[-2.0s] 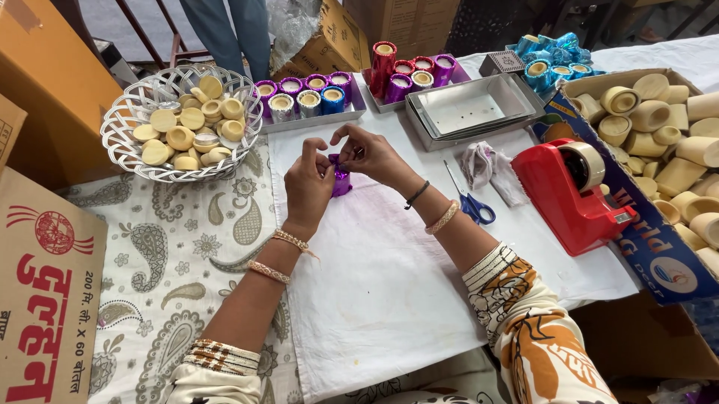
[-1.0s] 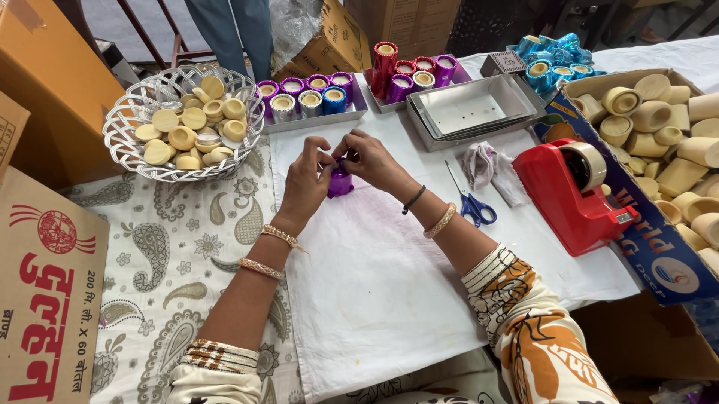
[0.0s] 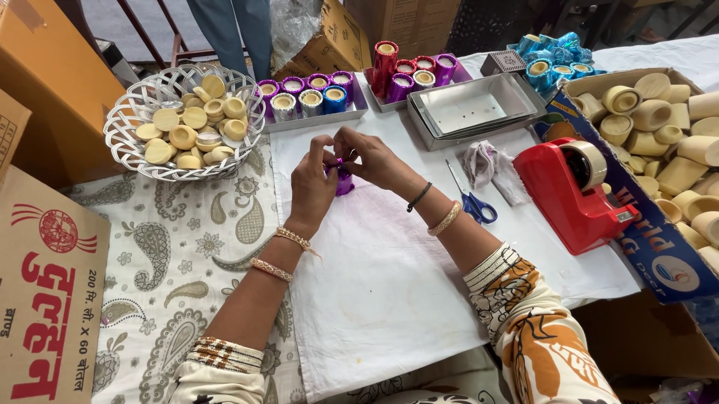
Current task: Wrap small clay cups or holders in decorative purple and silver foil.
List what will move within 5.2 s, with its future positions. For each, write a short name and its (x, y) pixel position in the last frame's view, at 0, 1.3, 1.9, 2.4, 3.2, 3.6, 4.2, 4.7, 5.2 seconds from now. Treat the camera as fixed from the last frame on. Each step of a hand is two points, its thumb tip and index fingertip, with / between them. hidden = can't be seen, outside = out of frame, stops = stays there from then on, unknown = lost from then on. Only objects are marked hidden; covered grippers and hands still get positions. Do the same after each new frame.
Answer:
left hand: (336, 167)/(331, 141) (332, 162)/(324, 141) (337, 161)/(331, 151) (339, 168)/(342, 160) (330, 181)/(337, 167) (334, 183)/(340, 169) (336, 185)/(339, 169) (338, 182)/(342, 166) (336, 178)/(340, 162)
right hand: (340, 166)/(341, 149) (339, 166)/(338, 150) (342, 163)/(338, 147) (343, 165)/(339, 146) (355, 168)/(332, 142) (360, 157)/(338, 141) (348, 172)/(333, 152) (510, 132)/(517, 109) (619, 186)/(626, 187)

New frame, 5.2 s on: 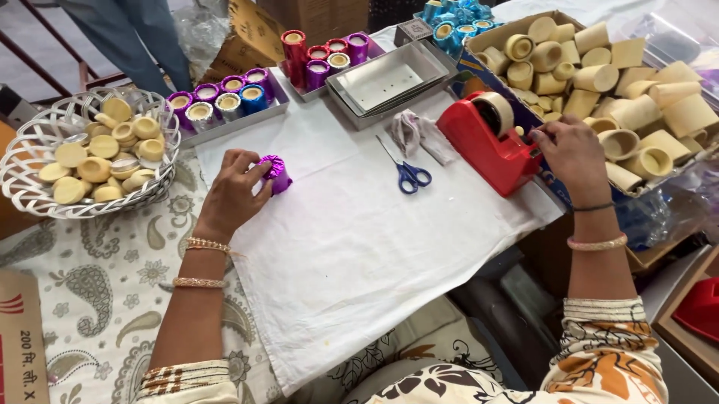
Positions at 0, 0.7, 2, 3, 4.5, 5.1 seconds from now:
purple foil-wrapped cup: (274, 175) (275, 176) (273, 177) (278, 183) (274, 180) (250, 154)
strip of clear tape: (519, 136) (526, 128) (527, 187) hidden hidden hidden
left hand: (271, 182)/(270, 165) (270, 184)/(268, 168) (270, 186)/(268, 169) (272, 187)/(268, 177) (277, 194)/(268, 174) (240, 164)/(227, 144)
right hand: (534, 133)/(540, 132) (545, 134)/(542, 132) (530, 183)/(531, 184) (268, 161)/(274, 158) (277, 159)/(276, 160) (284, 153)/(267, 138)

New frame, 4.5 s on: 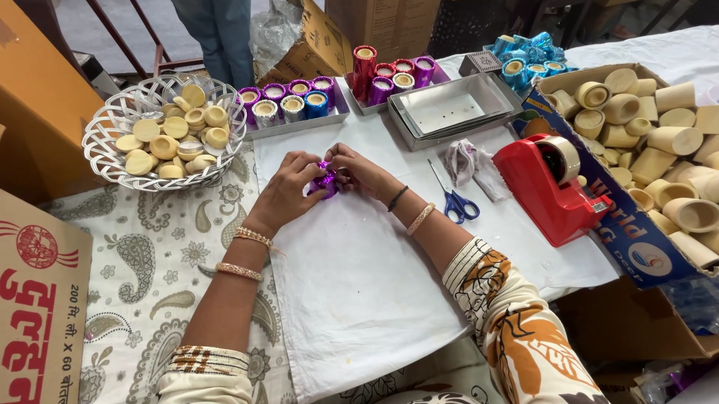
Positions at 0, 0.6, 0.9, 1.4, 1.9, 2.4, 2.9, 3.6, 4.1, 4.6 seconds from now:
purple foil-wrapped cup: (325, 181) (307, 152) (310, 157) (310, 173) stops
left hand: (326, 194)/(323, 174) (297, 161)/(288, 139) (315, 174)/(302, 150) (312, 172)/(307, 153) (310, 166)/(306, 158) (320, 188)/(313, 178) (313, 186)/(306, 179) (297, 169)/(294, 154) (303, 172)/(309, 159) (300, 175)/(304, 161)
right hand: (330, 161)/(328, 162) (338, 156)/(324, 140) (334, 157)/(321, 135) (322, 173)/(317, 160) (314, 173)/(315, 162) (315, 173)/(319, 164) (316, 175)/(320, 168) (317, 185)/(308, 172) (315, 183)/(313, 169) (318, 173)/(315, 164)

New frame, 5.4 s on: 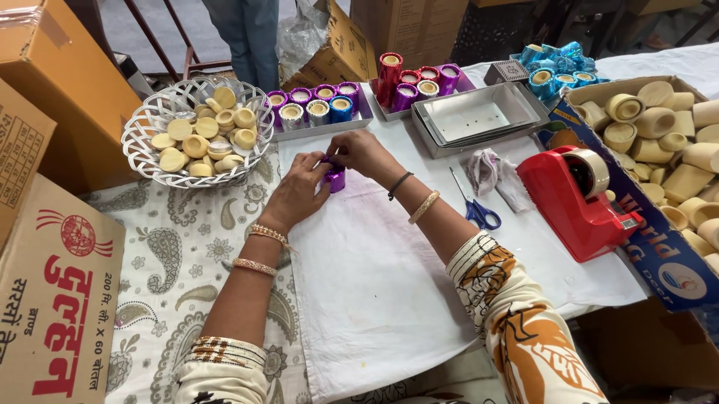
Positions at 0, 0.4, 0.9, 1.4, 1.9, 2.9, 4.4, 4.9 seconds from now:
right hand: (334, 157)/(330, 154) (331, 157)/(335, 153) (335, 179)/(336, 169) (335, 179)/(333, 168) (335, 179)/(334, 172) (329, 156)/(327, 152) stops

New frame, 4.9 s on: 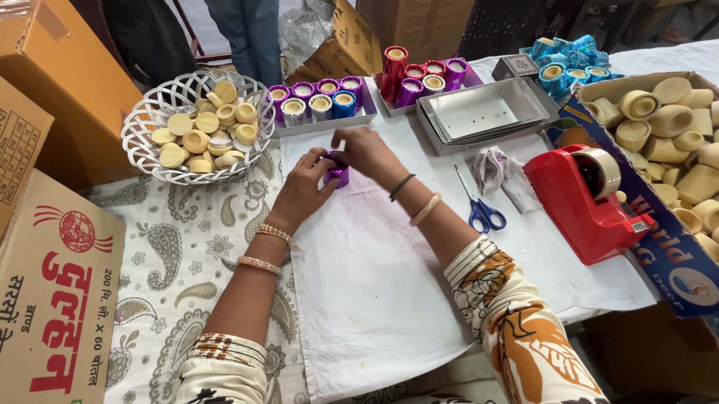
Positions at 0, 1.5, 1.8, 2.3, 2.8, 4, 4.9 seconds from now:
purple foil-wrapped cup: (336, 172) (338, 171) (340, 170) (342, 170) (344, 169) (344, 169) (351, 167)
left hand: (337, 181)/(334, 165) (336, 173)/(331, 157) (331, 158)/(332, 149) (335, 155)/(334, 151) (340, 155)/(335, 145) (348, 175)/(341, 164) (350, 170)/(344, 163)
right hand: (334, 153)/(336, 147) (339, 153)/(340, 150) (340, 152)/(342, 148) (353, 170)/(344, 155) (355, 175)/(346, 163) (350, 171)/(348, 163) (359, 173)/(349, 157)

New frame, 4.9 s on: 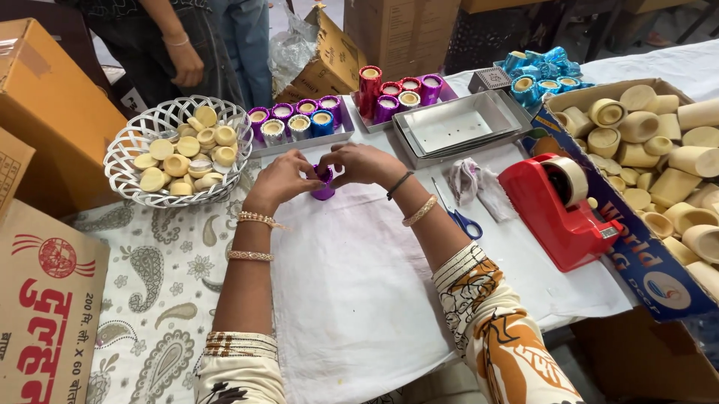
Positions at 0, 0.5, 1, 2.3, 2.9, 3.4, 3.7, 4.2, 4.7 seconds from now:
small white round insert: (200, 168) (200, 168) hidden (251, 151) (318, 174) stops
left hand: (322, 188)/(316, 181) (321, 191)/(315, 184) (245, 141)/(244, 139) (266, 157)/(250, 137) (324, 182)/(316, 166) (317, 184)/(312, 180) stops
right hand: (330, 190)/(320, 174) (327, 189)/(322, 176) (326, 190)/(319, 176) (329, 190)/(318, 176) (325, 166)/(329, 164) (326, 169)/(328, 163) (323, 172)/(325, 162) stops

